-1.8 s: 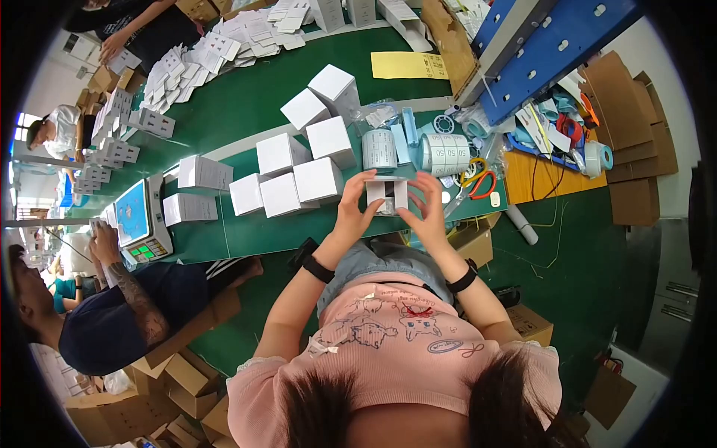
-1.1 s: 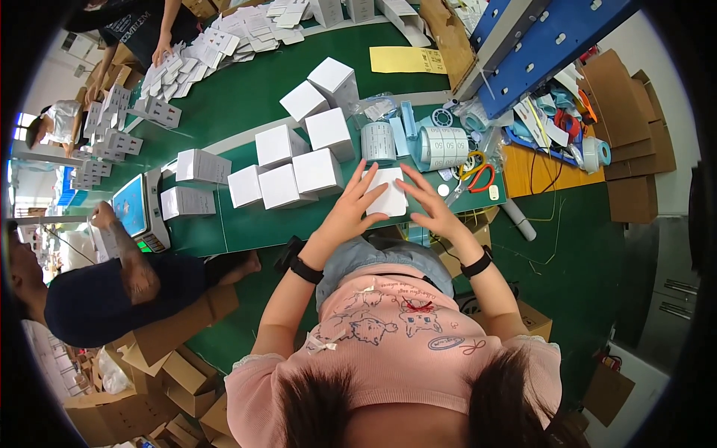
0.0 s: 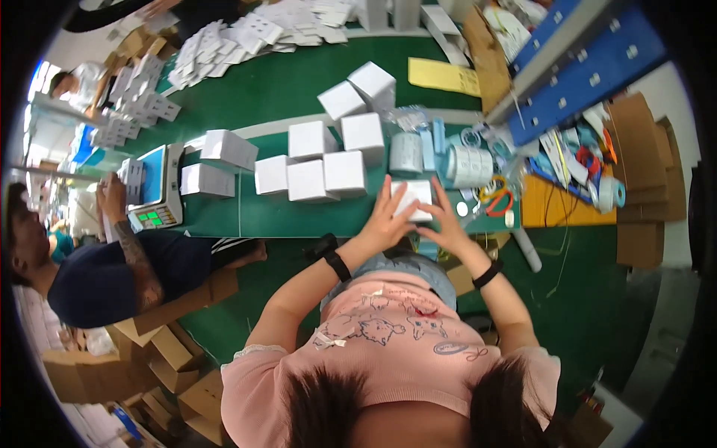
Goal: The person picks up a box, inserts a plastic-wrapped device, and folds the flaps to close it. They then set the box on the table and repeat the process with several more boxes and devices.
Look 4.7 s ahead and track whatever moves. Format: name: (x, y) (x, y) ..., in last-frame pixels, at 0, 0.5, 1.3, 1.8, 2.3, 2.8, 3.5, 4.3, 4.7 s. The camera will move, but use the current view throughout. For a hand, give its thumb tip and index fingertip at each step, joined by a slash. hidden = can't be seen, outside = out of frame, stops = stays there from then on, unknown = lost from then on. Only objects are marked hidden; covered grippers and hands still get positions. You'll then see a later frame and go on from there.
white product box: (411, 199) (233, 234) (225, 198) (225, 198) (225, 198) hidden hidden hidden hidden
white product box: (160, 108) (160, 108) (167, 103) (159, 81) (298, 138) (423, 189) (408, 200) stops
left hand: (409, 226)/(418, 204) (252, 242)/(219, 221) (250, 234)/(247, 227) (230, 233)/(232, 228) (392, 224)/(313, 131) (417, 217)/(399, 171) (400, 209)/(398, 186) (401, 224)/(408, 200) (401, 228)/(411, 204)
right hand: (416, 231)/(415, 210) (407, 160)/(393, 134) (163, 97)/(159, 99) (160, 55)/(161, 52) (338, 108)/(336, 84) (448, 203)/(445, 181) (411, 218)/(427, 181) (416, 221)/(410, 205) (419, 224)/(413, 209)

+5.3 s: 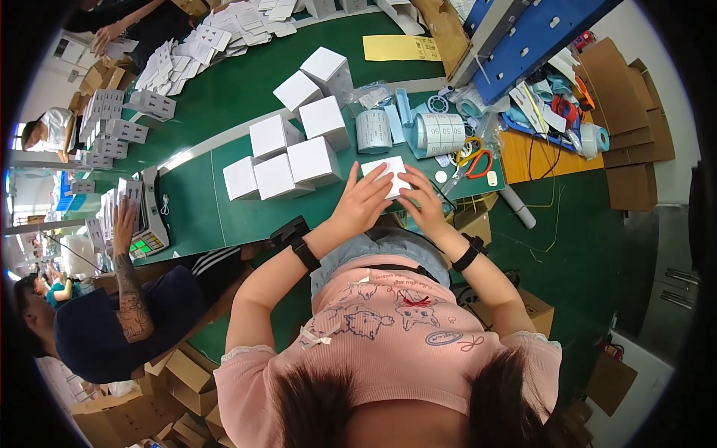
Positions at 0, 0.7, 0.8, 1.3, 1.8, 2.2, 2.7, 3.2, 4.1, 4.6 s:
white product box: (384, 179) (392, 183) (391, 185) (385, 186) (388, 178) (327, 211) (206, 176) stops
white product box: hidden (137, 120) (137, 120) (137, 120) (137, 120) (137, 120) (137, 120) (160, 104) (377, 175) (401, 153)
left hand: (387, 202)/(388, 186) (388, 205)/(390, 191) (388, 206)/(391, 193) (383, 210)/(390, 199) (395, 202)/(401, 190) (344, 229)/(321, 198) (217, 176)/(192, 168) (162, 97)/(151, 97) (340, 159)/(342, 157) (392, 159)/(377, 140)
right hand: (398, 200)/(401, 187) (454, 235)/(454, 219) (430, 210)/(429, 194) (404, 206)/(401, 201) (404, 201)/(401, 196) (451, 167)/(455, 143) (393, 84)/(386, 77) (400, 108)/(392, 99) (399, 227)/(404, 162) (411, 184)/(427, 152)

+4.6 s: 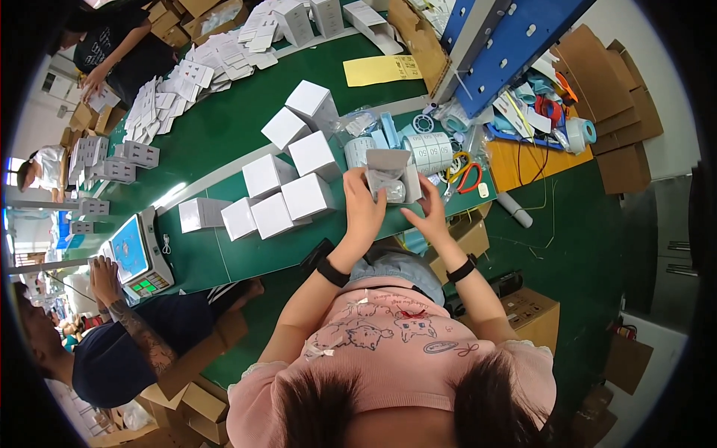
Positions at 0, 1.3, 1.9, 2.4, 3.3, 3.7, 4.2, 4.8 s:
white product box: (391, 183) (390, 186) (391, 184) (392, 184) (391, 185) (315, 244) (195, 203) (195, 204)
white product box: hidden (167, 130) (167, 130) (167, 130) (167, 130) (167, 130) (167, 130) (130, 124)
left hand: (383, 187)/(367, 171) (385, 209)/(387, 183) (382, 205)/(391, 184) (384, 207)/(390, 187) (386, 205)/(394, 194) (329, 267)/(304, 220) (207, 209)/(180, 203) (158, 130)/(157, 134)
right hand: (404, 209)/(416, 176) (401, 208)/(397, 190) (402, 203)/(396, 192) (401, 206)/(397, 194) (393, 203)/(401, 182) (396, 240)/(381, 199) (377, 135)/(371, 122) (409, 161)/(405, 150)

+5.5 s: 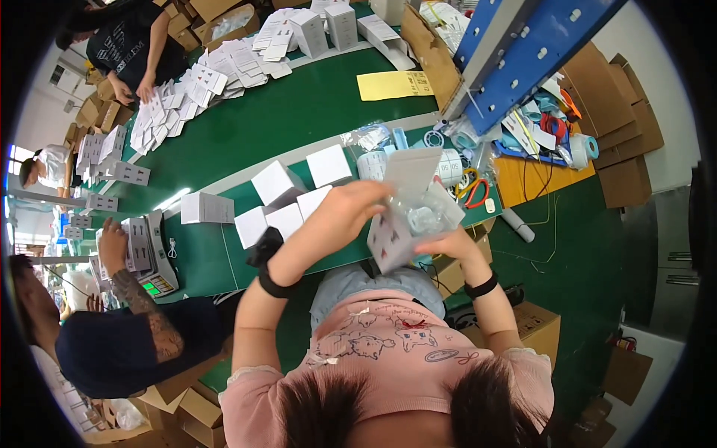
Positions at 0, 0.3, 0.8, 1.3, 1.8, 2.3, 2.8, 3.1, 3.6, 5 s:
white product box: (409, 224) (409, 210) (417, 209) (420, 213) (425, 209) (423, 211) (418, 210) (416, 226) (183, 265) (193, 251)
white product box: (129, 174) (129, 174) (129, 174) (129, 174) (129, 174) (129, 174) (129, 174) (129, 174) (129, 174) (409, 230)
left hand: (380, 222)/(393, 208) (398, 206)/(379, 179) (413, 214)/(394, 183) (411, 224)/(411, 196) (411, 229)/(423, 204) (413, 232)/(422, 209) (407, 232)/(407, 217) (411, 248)/(406, 223) (202, 267)/(170, 273) (372, 230)/(383, 225)
right hand: (413, 254)/(421, 182) (401, 235)/(426, 190) (414, 224)/(420, 207) (416, 224)/(424, 199) (422, 231)/(422, 213) (426, 230)/(429, 226) (422, 234)/(427, 216) (421, 245)/(426, 203) (377, 176)/(368, 152) (407, 261)/(414, 188)

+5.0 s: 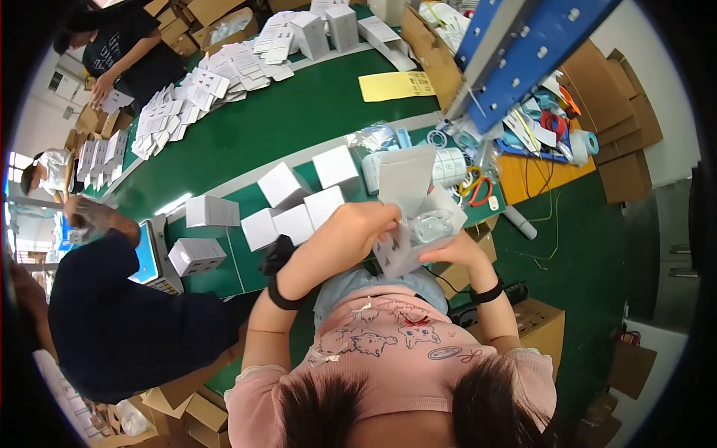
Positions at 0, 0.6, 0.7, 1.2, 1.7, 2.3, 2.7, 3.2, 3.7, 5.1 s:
white product box: (417, 230) (440, 205) (439, 204) (432, 204) (432, 205) (434, 208) (434, 205) (437, 206) (331, 272) (195, 239)
white product box: (260, 228) (260, 228) (260, 228) (260, 228) (260, 228) (260, 228) (260, 228) (260, 228) (260, 228) (221, 245)
white product box: (294, 224) (294, 224) (294, 224) (294, 224) (294, 224) (294, 224) (294, 224) (294, 224) (294, 224) (246, 242)
white product box: (325, 206) (325, 206) (325, 206) (325, 206) (325, 206) (325, 206) (325, 206) (325, 206) (325, 206) (288, 224)
left hand: (383, 229)/(394, 224) (424, 213)/(413, 179) (428, 214)/(414, 178) (427, 217)/(410, 182) (423, 214)/(420, 193) (428, 229)/(434, 205) (431, 227)/(438, 204) (431, 227)/(440, 205) (346, 298)/(323, 258) (205, 235)/(176, 237)
right hand: (417, 260)/(422, 188) (442, 237)/(462, 201) (441, 235)/(459, 204) (436, 213)/(450, 197) (432, 222)/(436, 206) (442, 232)/(443, 210) (443, 225)/(441, 212) (435, 228)/(439, 203) (376, 186)/(374, 136) (307, 241)/(300, 198)

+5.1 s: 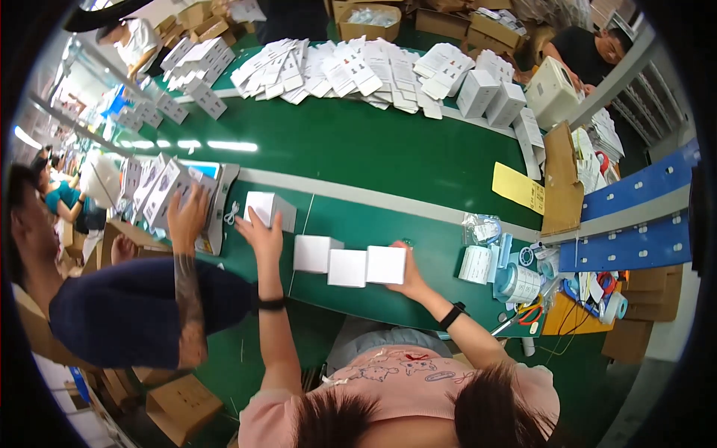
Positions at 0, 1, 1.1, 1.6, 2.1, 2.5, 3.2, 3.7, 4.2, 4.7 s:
white product box: (316, 253) (286, 245) stops
white product box: (347, 268) hidden hidden hidden hidden (318, 254) stops
white product box: (385, 265) (356, 252) stops
white product box: (476, 93) (476, 93) (476, 93) (490, 100) (480, 108) (363, 165) (317, 201) stops
white product box: (505, 104) (505, 104) (512, 115) (514, 118) (515, 145) (411, 183) (356, 209) stops
white product box: (206, 99) (206, 99) (206, 99) (206, 99) (206, 99) (206, 99) (257, 104) (282, 98) (444, 255) (436, 267)
left hand: (286, 218)/(255, 201) (481, 101)/(477, 75) (492, 101)/(489, 74) (475, 104)/(483, 82) (472, 111)/(483, 87) (346, 174)/(365, 133) (263, 84)/(252, 75) (285, 69)/(282, 70) (440, 260)/(439, 255) (435, 278)/(427, 249)
right hand: (384, 283)/(400, 242) (504, 107)/(519, 93) (505, 112)/(519, 95) (515, 123)/(525, 95) (515, 161)/(518, 123) (417, 194)/(408, 155) (384, 220)/(383, 190) (460, 214)/(466, 188) (437, 287)/(451, 246) (456, 294)/(469, 259)

